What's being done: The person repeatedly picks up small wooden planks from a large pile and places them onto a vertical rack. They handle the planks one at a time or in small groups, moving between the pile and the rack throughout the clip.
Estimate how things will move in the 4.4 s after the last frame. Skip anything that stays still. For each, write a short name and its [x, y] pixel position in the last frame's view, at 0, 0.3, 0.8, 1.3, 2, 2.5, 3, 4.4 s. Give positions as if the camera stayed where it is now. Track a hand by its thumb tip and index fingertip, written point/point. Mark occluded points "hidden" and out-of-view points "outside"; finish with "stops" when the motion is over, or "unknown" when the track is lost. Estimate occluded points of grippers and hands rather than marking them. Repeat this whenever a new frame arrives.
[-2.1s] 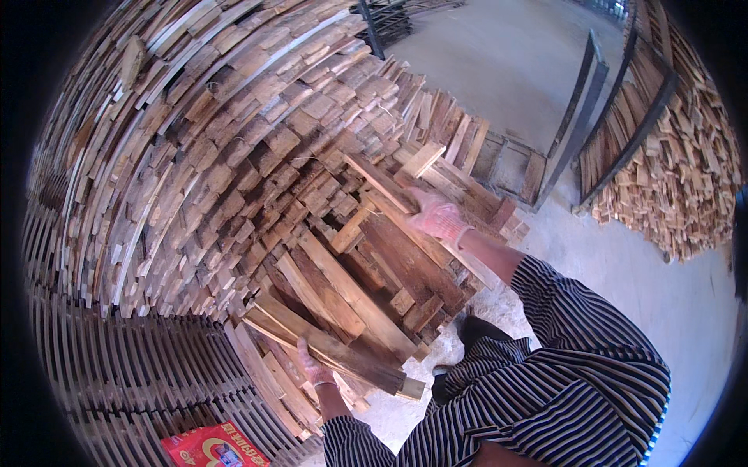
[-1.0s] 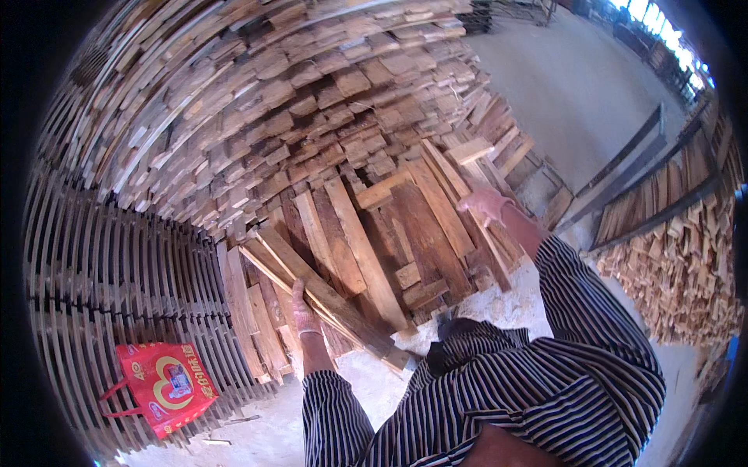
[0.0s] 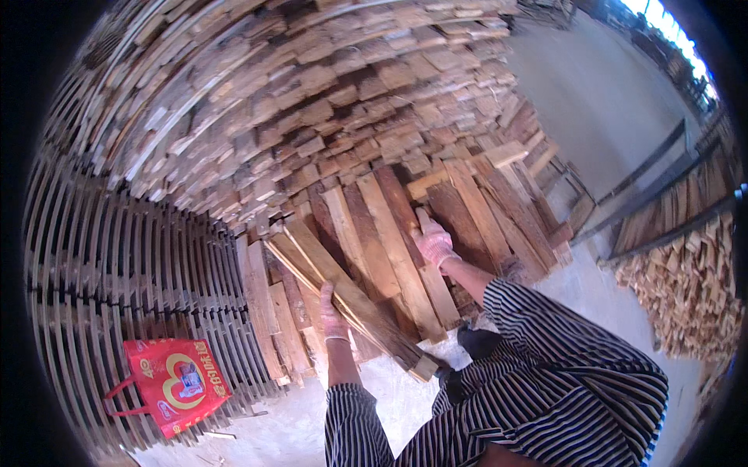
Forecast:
wide bark-covered plank: [460, 229] [463, 232] [517, 212] stops
short tan plank: hidden hidden [455, 218] [476, 207] [446, 236] [450, 236] [448, 230] [411, 227]
right hand: [411, 227]/[416, 211] [450, 245]/[453, 216] [459, 227]/[460, 208] [481, 234]/[486, 195] [464, 269]/[472, 230] [473, 259]/[480, 240] [468, 256]/[477, 244] [405, 217]/[383, 173]

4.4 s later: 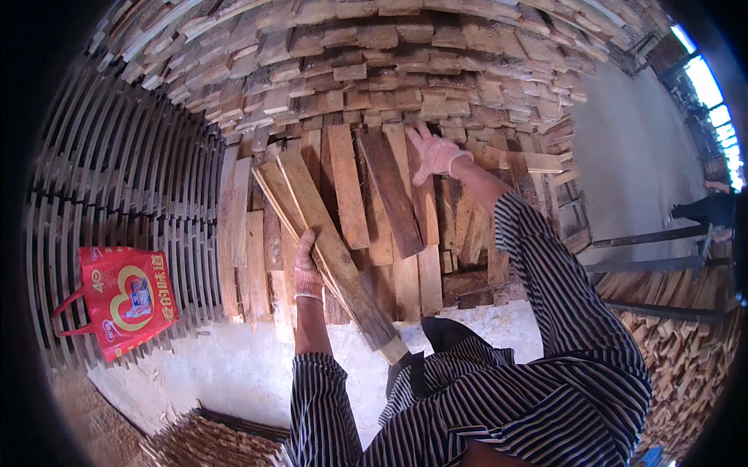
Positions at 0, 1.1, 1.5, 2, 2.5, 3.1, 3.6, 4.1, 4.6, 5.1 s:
bundle of long wooden planks: [327, 251] [327, 253] [327, 253] [326, 258] [355, 261] [334, 276] stops
dark knotted plank: hidden [500, 217] [493, 191] [384, 196] [375, 196] [446, 187] stops
light tan plank: hidden [517, 242] [517, 242] [517, 242] [517, 242] [517, 242] [517, 242] [517, 242] [518, 237] [552, 219]
left hand: [309, 231]/[317, 225] [301, 230]/[310, 221] [303, 232]/[309, 223] [307, 229]/[318, 221] [347, 234]/[363, 223] [319, 239]/[328, 233] [319, 230]/[333, 226] [318, 228]/[328, 224] [315, 228]/[324, 225] [314, 228]/[320, 224]
right hand: [421, 184]/[414, 129] [481, 238]/[510, 218] [466, 207]/[500, 188] [373, 221]/[397, 180] [358, 227]/[381, 178] [429, 185]/[448, 167] [433, 200]/[443, 174] [533, 220]/[552, 204] [505, 250]/[521, 222] [538, 235]/[561, 210]

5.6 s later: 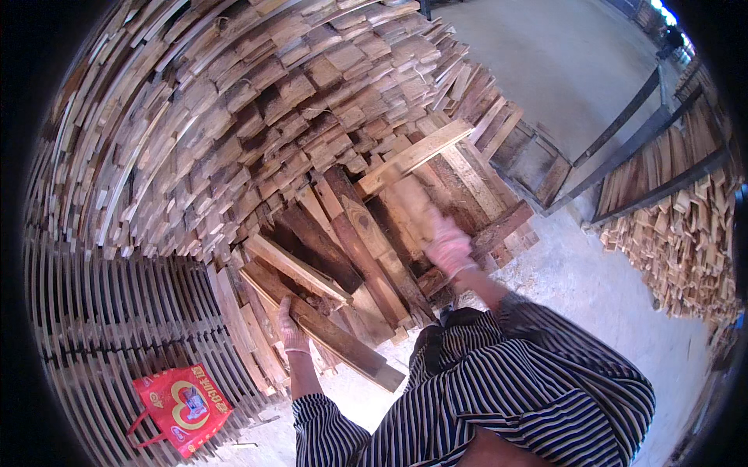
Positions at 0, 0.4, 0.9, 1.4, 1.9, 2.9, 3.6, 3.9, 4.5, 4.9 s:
bundle of long wooden planks: [320, 325] [321, 326] [310, 335] [350, 288] [386, 256] [421, 214] stops
light orange-brown plank: [298, 269] [298, 269] [296, 259] [276, 268] [276, 268] [276, 268] [276, 268] [271, 267] [302, 237] [286, 232]
light tan plank: [423, 219] [412, 223] [337, 248] [337, 248] [337, 248] [332, 246] hidden hidden hidden hidden
yellowish wooden plank: hidden hidden hidden [323, 252] [404, 186] [380, 194] stops
left hand: [286, 298]/[293, 294] [278, 302]/[292, 295] [261, 319]/[277, 305] [307, 262]/[331, 250] [362, 231]/[379, 226] [364, 246]/[326, 239] [394, 233]/[379, 223] [301, 260]/[265, 268] [334, 248]/[291, 246] [313, 270]/[278, 263]
right hand: [422, 243]/[433, 204] [404, 233]/[418, 199] [314, 293]/[312, 257] [345, 288]/[339, 246] [407, 219]/[408, 194] [414, 208]/[413, 189] [421, 237]/[418, 199] [419, 223]/[416, 198] [424, 240]/[424, 222] [419, 257]/[421, 234]

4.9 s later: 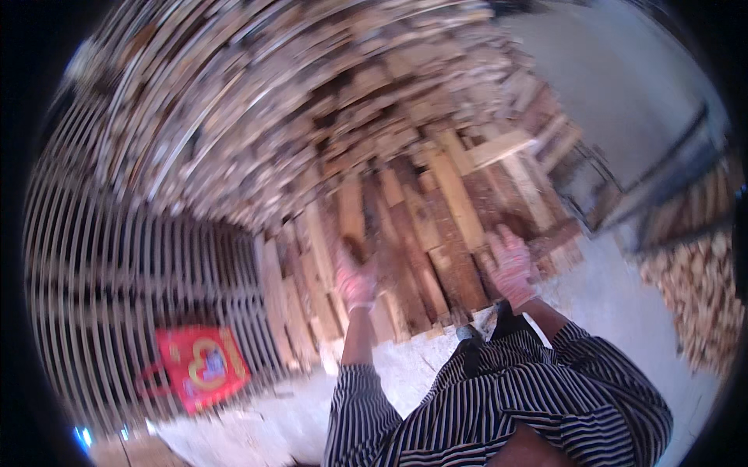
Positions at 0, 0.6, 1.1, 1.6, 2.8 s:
left hand: [378, 256]/[343, 244] [398, 238]/[373, 232] [406, 257]/[372, 249] [457, 224]/[421, 209] [705, 223]/[708, 205]
right hand: [485, 259]/[490, 237] [486, 299]/[489, 285] [458, 318]/[454, 297] [555, 250]/[547, 250] [663, 241]/[656, 234]

